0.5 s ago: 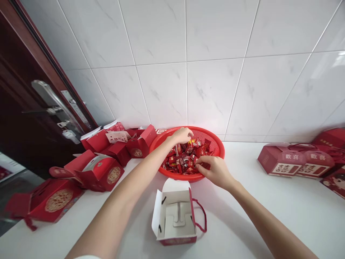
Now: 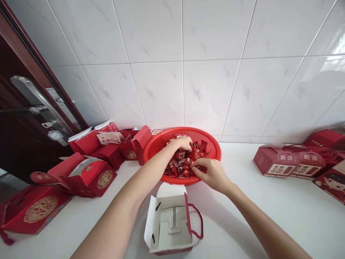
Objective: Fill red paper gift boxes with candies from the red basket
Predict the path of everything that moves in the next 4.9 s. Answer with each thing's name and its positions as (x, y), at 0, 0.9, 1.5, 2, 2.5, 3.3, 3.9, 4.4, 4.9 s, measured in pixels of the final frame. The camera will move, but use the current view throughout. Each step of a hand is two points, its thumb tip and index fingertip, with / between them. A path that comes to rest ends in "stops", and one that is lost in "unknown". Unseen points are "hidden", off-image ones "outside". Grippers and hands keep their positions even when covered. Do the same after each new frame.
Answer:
right hand: (195, 168)/(192, 172) (195, 168)/(192, 173) (192, 144)/(193, 139) (196, 142)/(199, 143) (197, 138)/(196, 142) (192, 144)/(195, 140) (189, 148)/(190, 143) stops

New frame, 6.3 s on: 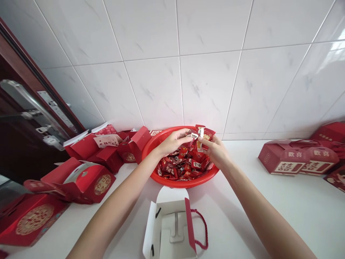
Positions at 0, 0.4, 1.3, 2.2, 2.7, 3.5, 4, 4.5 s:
handful of red wrapped candies: (205, 135) (199, 138) (196, 139) (195, 137) (198, 139) stops
left hand: (195, 138)/(196, 136) (194, 139)/(194, 132) (194, 140)/(191, 129) (193, 142)/(194, 130) (195, 147)/(198, 133) (195, 142)/(197, 131) (178, 144)/(181, 144) unknown
right hand: (197, 137)/(198, 135) (193, 139)/(194, 136) (192, 138)/(191, 137) (194, 138)/(193, 139) (193, 139)/(192, 138) (194, 138)/(194, 136) (195, 138)/(196, 138) (195, 138)/(196, 138)

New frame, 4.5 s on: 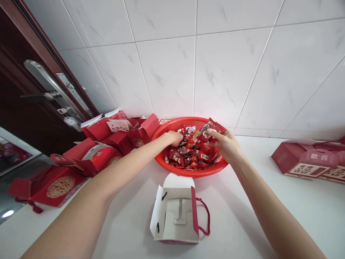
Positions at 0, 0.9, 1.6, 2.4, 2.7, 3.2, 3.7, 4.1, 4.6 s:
red paper gift box with cord handles: (178, 215) (178, 215) (178, 215) (178, 215) (178, 215) (178, 215) (178, 215) (179, 222) (184, 224)
handful of red wrapped candies: (211, 131) (212, 131) (211, 132) (211, 132) (210, 133) (196, 147) (174, 195) (182, 204) (173, 209)
small red and white wrapped candy: hidden (180, 133) (179, 137) (181, 140) (178, 139) (166, 148) (158, 174) (146, 197) (151, 197)
right hand: (206, 128)/(206, 129) (206, 128)/(206, 130) (206, 128)/(206, 130) (207, 128)/(207, 130) (205, 129)/(204, 130) (192, 141)/(187, 133) (165, 196)/(159, 178) (180, 208)/(171, 205) (170, 210)/(170, 208)

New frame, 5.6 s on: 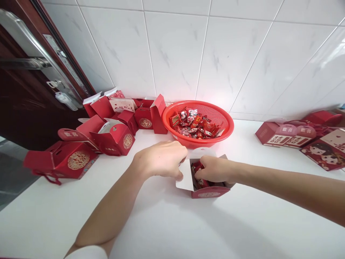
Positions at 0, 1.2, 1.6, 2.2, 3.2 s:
red paper gift box with cord handles: (207, 181) (205, 175) (207, 172) stops
handful of red wrapped candies: (201, 175) (204, 170) (206, 170) (208, 170) hidden
left hand: (178, 177)/(176, 169) (184, 181)/(182, 177) (187, 182)/(184, 178) stops
right hand: (198, 177)/(197, 175) (207, 168)/(207, 166) (208, 162)/(207, 163) (215, 169)/(211, 172) (211, 167)/(207, 170)

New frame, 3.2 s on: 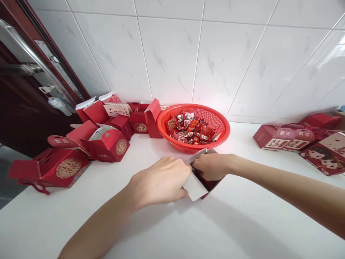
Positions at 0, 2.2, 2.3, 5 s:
handful of red wrapped candies: hidden (204, 178) (206, 178) (201, 185)
left hand: (181, 192)/(175, 189) (187, 193)/(179, 190) (191, 184)/(181, 188) (184, 194)/(198, 171)
right hand: (206, 174)/(202, 177) (211, 177)/(212, 180) (211, 174)/(214, 180) (212, 182)/(207, 183)

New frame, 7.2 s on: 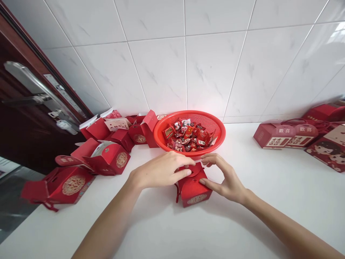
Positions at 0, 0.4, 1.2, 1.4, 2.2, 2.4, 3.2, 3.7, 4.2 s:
red paper gift box with cord handles: (193, 187) (194, 187) (201, 188) (205, 188) (206, 190) (206, 189) (206, 190) (212, 191) (214, 188)
left hand: (191, 170)/(197, 171) (188, 192)/(188, 182) (196, 190)/(194, 185) (200, 191)/(199, 185) (204, 192)/(205, 161) (203, 194)/(204, 165) (196, 180)/(200, 178) (201, 161)/(210, 151) (219, 180)/(224, 149)
right hand: (201, 178)/(201, 165) (202, 179)/(199, 175) (210, 185)/(203, 161) (216, 179)/(208, 166) (217, 183)/(209, 169) (213, 187)/(207, 176) (212, 186)/(207, 177) (216, 160)/(212, 155) (217, 157)/(210, 149)

